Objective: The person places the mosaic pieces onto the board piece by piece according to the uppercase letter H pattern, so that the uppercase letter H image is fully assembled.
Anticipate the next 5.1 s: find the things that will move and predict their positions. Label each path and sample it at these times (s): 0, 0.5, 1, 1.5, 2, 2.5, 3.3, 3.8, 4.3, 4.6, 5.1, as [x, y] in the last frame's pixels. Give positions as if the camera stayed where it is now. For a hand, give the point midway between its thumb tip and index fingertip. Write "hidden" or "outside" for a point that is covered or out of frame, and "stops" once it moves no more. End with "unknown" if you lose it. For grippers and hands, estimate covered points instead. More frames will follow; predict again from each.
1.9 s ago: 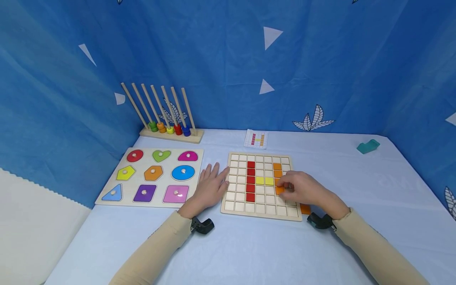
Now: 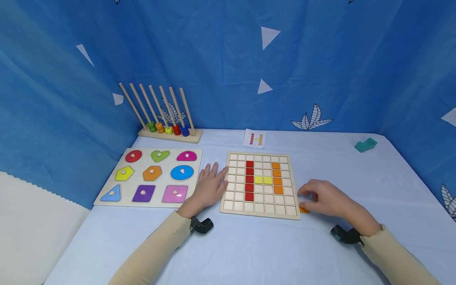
orange square mosaic tile: [304, 209] [304, 208] [303, 207] [304, 206] [306, 203] [305, 201] [292, 197] [286, 197] [282, 198] stops
right hand: [299, 203] [303, 208] [303, 211] [304, 210] [306, 208] [305, 205] [292, 202] [285, 201] [281, 202] stops

